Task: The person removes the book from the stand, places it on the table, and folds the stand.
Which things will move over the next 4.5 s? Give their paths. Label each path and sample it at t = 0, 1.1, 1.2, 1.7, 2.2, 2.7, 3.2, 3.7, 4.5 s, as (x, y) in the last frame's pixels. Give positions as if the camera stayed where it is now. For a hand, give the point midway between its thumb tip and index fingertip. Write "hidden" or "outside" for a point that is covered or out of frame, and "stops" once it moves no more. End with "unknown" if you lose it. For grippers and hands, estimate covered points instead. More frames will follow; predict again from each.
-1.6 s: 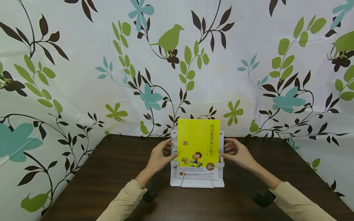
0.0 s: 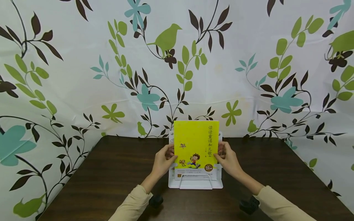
yellow children's book: (196, 150) (195, 149) (196, 149) (196, 144) (197, 136) (202, 130) (215, 134) (232, 144) (250, 165)
left hand: (175, 152) (174, 152) (174, 151) (174, 146) (175, 138) (179, 134) (191, 139) (209, 148) (230, 165)
right hand: (215, 151) (215, 151) (214, 150) (215, 145) (217, 137) (224, 131) (237, 135) (256, 143) (274, 164)

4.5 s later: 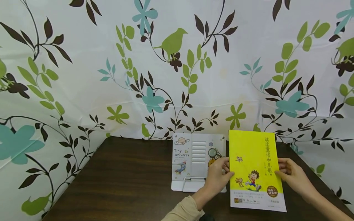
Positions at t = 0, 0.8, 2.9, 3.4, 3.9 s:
yellow children's book: (254, 169) (257, 181) (257, 186) stops
left hand: (234, 168) (239, 182) (242, 191) (243, 192) (239, 190)
right hand: (279, 168) (280, 181) (277, 187) unknown

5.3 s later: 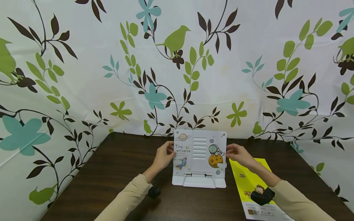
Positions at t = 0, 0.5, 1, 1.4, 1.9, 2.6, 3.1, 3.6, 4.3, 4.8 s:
left hand: (173, 149) (174, 150) (174, 151) (174, 151) (174, 154) (174, 158) (176, 164) (180, 169) (184, 172) (180, 152)
right hand: (226, 153) (225, 154) (225, 154) (225, 154) (225, 153) (224, 152) (222, 149) (219, 145) (216, 142) (215, 161)

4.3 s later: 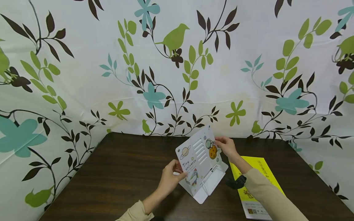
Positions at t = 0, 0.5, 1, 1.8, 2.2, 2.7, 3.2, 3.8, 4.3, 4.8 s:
left hand: (184, 172) (179, 152) (180, 153) (180, 153) (180, 154) (185, 159) (192, 164) (196, 166) (194, 166) (181, 167)
right hand: (216, 141) (214, 161) (211, 177) (208, 177) (208, 176) (210, 174) (210, 171) (212, 169) (212, 169) (206, 164)

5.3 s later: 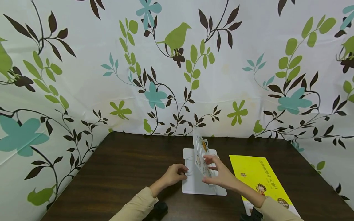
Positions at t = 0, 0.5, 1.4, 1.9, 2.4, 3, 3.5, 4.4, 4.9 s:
left hand: (186, 177) (186, 178) (186, 178) (186, 178) (186, 178) (188, 178) (187, 177) (183, 162) (183, 164)
right hand: (202, 170) (202, 171) (204, 173) (210, 171) (212, 171) (213, 171) (211, 170) (200, 175) (196, 176)

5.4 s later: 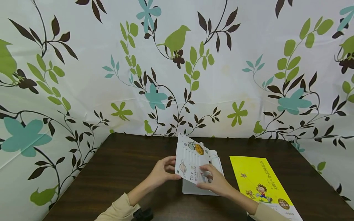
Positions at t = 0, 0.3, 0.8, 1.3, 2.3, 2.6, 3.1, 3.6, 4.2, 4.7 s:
left hand: (178, 169) (173, 174) (169, 180) (168, 186) stops
right hand: (197, 178) (202, 183) (202, 187) (202, 189) (214, 174) (215, 178) (215, 180) (213, 181) (213, 181) (200, 184)

